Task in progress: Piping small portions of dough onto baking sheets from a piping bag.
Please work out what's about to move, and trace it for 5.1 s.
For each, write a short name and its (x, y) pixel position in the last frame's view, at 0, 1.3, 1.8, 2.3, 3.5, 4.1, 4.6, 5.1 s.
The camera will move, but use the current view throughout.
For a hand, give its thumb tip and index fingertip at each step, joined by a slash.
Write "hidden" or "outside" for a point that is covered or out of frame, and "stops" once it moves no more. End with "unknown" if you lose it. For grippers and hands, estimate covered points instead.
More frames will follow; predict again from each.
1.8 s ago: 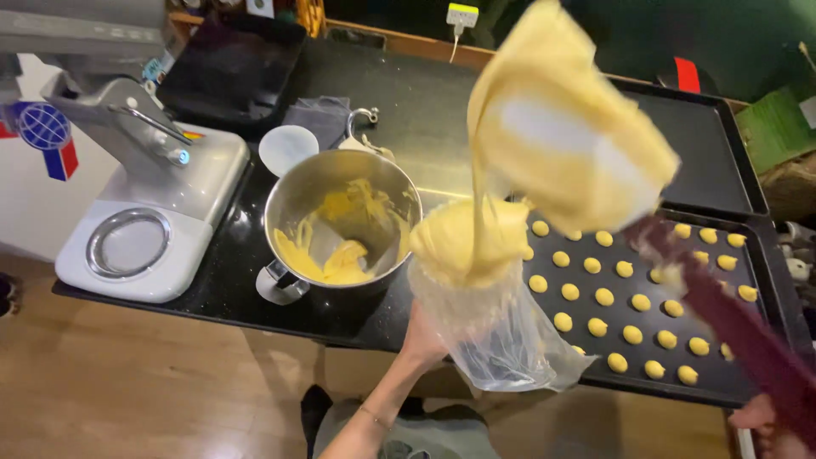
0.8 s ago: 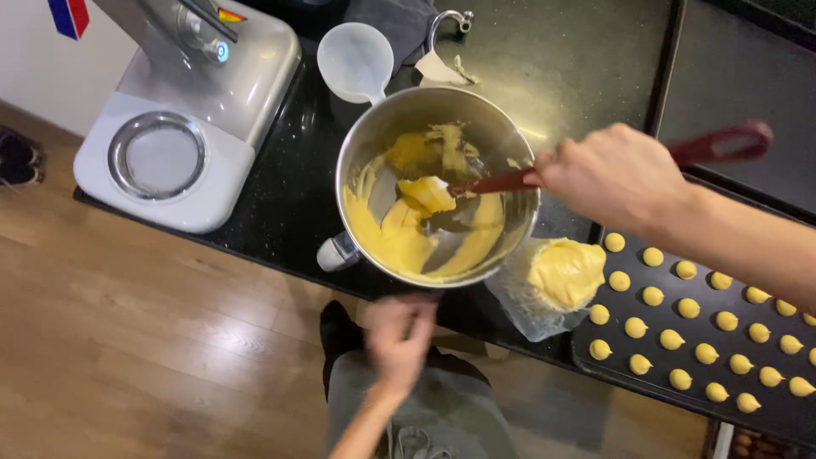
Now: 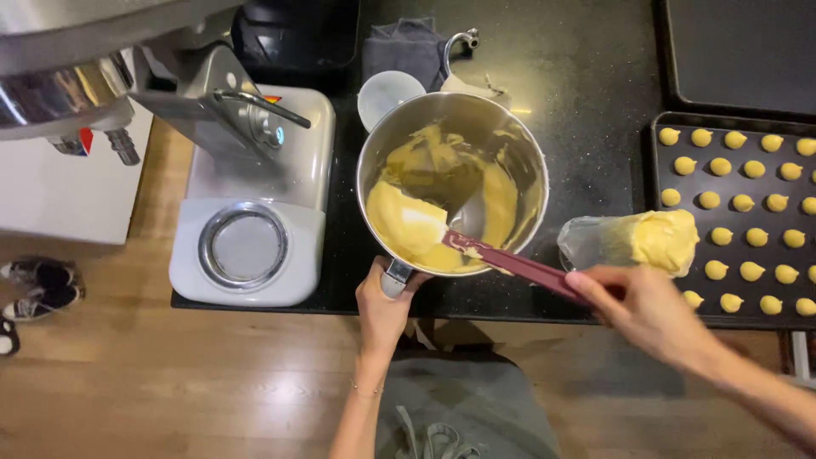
clear piping bag of yellow dough: (648, 245) (730, 240) (698, 242) (619, 240) (579, 243) (738, 168) outside outside
spatula with maroon handle: (497, 259) outside outside hidden outside stops
steel mixing bowl: (453, 185) (380, 165) stops
tall clear plastic cup: (599, 245) (690, 256) (665, 249) (600, 261) (551, 187) stops
left hand: (427, 270)/(403, 267) (761, 265)/(708, 233) (730, 261)/(666, 228) (636, 266)/(589, 228) (524, 236)/(543, 233) (631, 150)/(671, 129) (708, 264)/(707, 204) (750, 241)/(732, 169)
right hand: (573, 283)/(574, 291) outside outside unknown

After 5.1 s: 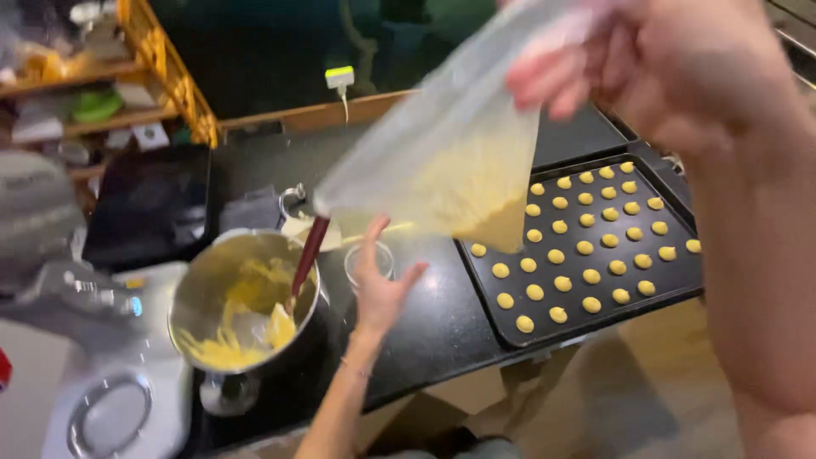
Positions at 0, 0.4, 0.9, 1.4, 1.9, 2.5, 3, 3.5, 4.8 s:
clear piping bag of yellow dough: (465, 172) (638, 181) outside outside (813, 250) (744, 270) (746, 281) (744, 271) (813, 275)
left hand: (429, 265)/(392, 227) (637, 159)/(650, 139) outside outside outside (708, 283)/(731, 274) (707, 287)/(730, 281) (709, 282)/(732, 276) (768, 236)/(787, 236)
right hand: outside/(531, 2) outside/(768, 147) outside outside outside (779, 249)/(760, 259) (788, 266)/(778, 268) (786, 246)/(762, 256) outside

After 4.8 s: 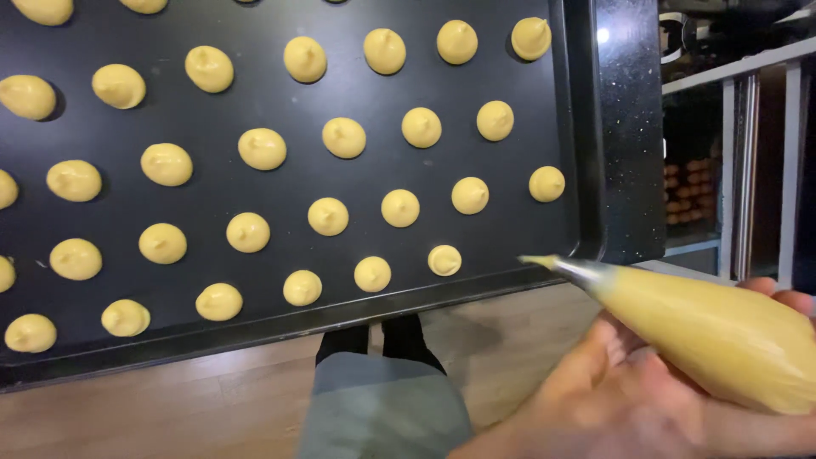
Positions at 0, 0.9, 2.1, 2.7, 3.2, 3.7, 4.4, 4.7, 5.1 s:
clear piping bag of yellow dough: (708, 334) (642, 310) (744, 334) outside outside hidden hidden hidden outside
left hand: (646, 330)/(722, 289) (578, 300)/(627, 291) (659, 365)/(675, 308) outside unknown
right hand: outside (781, 344)/(720, 321) outside outside unknown

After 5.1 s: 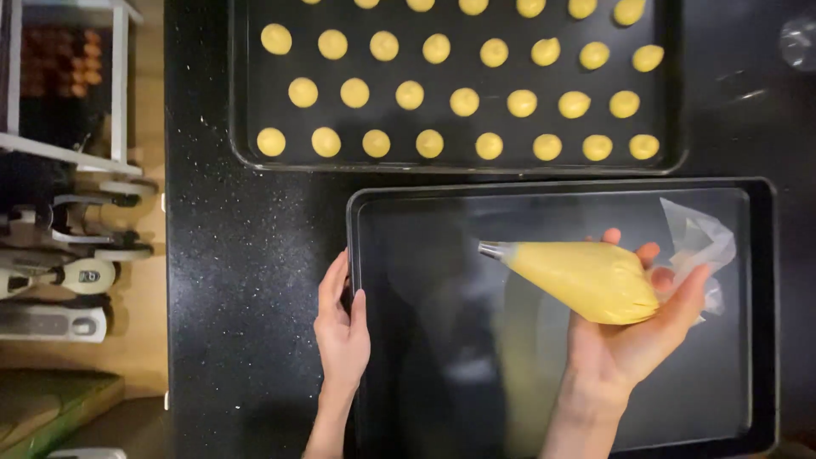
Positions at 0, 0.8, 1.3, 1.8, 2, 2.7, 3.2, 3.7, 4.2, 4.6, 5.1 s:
clear piping bag of yellow dough: (589, 280) (446, 223) (437, 227) (434, 227) (434, 228) (457, 224) (501, 228) (487, 229) (491, 231) (507, 222) (553, 236)
black baking sheet: (561, 325) (517, 295) stops
left hand: (360, 293)/(341, 254) (404, 230)/(454, 217) (403, 233)/(451, 217) (404, 235)/(453, 223) (403, 234)/(452, 222) (416, 239)/(460, 223) (457, 234)/(496, 215) (453, 236)/(496, 225) (461, 244)/(496, 246) (464, 231)/(498, 212) (500, 232)/(527, 206)
right hand: (710, 281)/(656, 299) (503, 209)/(481, 193) (489, 201)/(470, 217) (487, 196)/(469, 225) (497, 197)/(486, 203) (523, 209)/(541, 202) (572, 226)/(553, 214) (545, 210)/(524, 220) (559, 206)/(537, 221) (602, 213)/(562, 232) (654, 253)/(617, 238)

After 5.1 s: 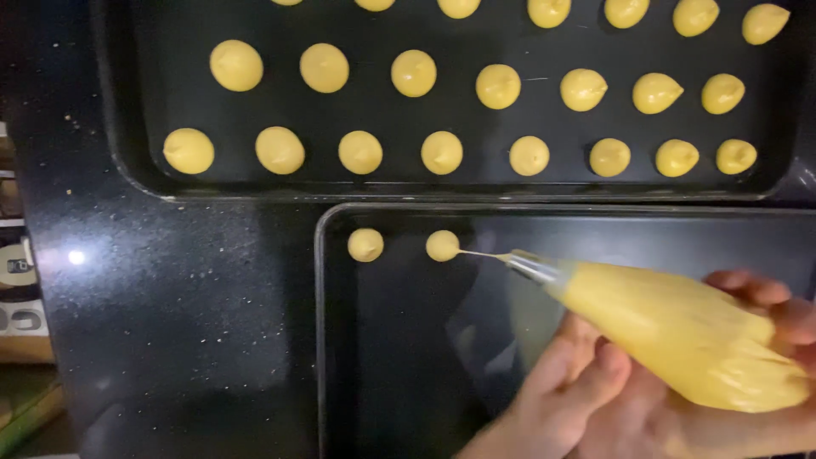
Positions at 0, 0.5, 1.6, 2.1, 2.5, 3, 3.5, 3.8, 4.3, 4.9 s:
clear piping bag of yellow dough: (676, 331) (643, 306) (655, 291) (758, 311) (726, 296) (725, 298) (734, 286) (809, 322) (791, 294) (800, 293)
left hand: (608, 346)/(633, 277) (582, 303)/(635, 292) (608, 302)/(638, 276) (701, 312)/(724, 278) (665, 287)/(717, 279) (670, 290)/(714, 280) (685, 285)/(714, 271) (777, 319)/(781, 279) (734, 283)/(782, 278) (739, 285)/(780, 279)
right hand: outside/(783, 345) outside/(751, 307) outside/(762, 304) outside outside outside outside outside outside outside

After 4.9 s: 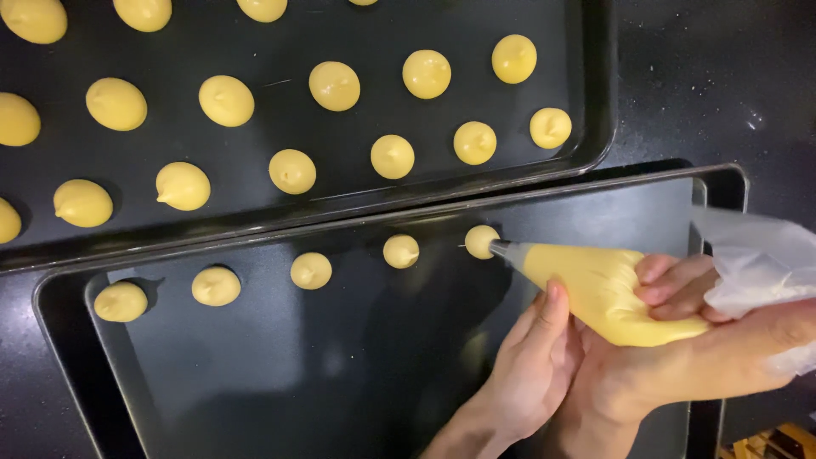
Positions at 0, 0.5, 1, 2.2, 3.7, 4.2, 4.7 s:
clear piping bag of yellow dough: (609, 291) (617, 277) (702, 281) (704, 274) (752, 264) (753, 251) (805, 272)
left hand: (552, 287)/(603, 271) (569, 284)/(610, 261) (659, 275)/(704, 259) (650, 278)/(679, 257) (694, 249)/(745, 245) (710, 249)/(729, 227) (792, 265)/(794, 230)
right hand: (805, 329)/(701, 308) (814, 304)/(714, 293) outside/(772, 301) outside/(800, 286) outside outside outside

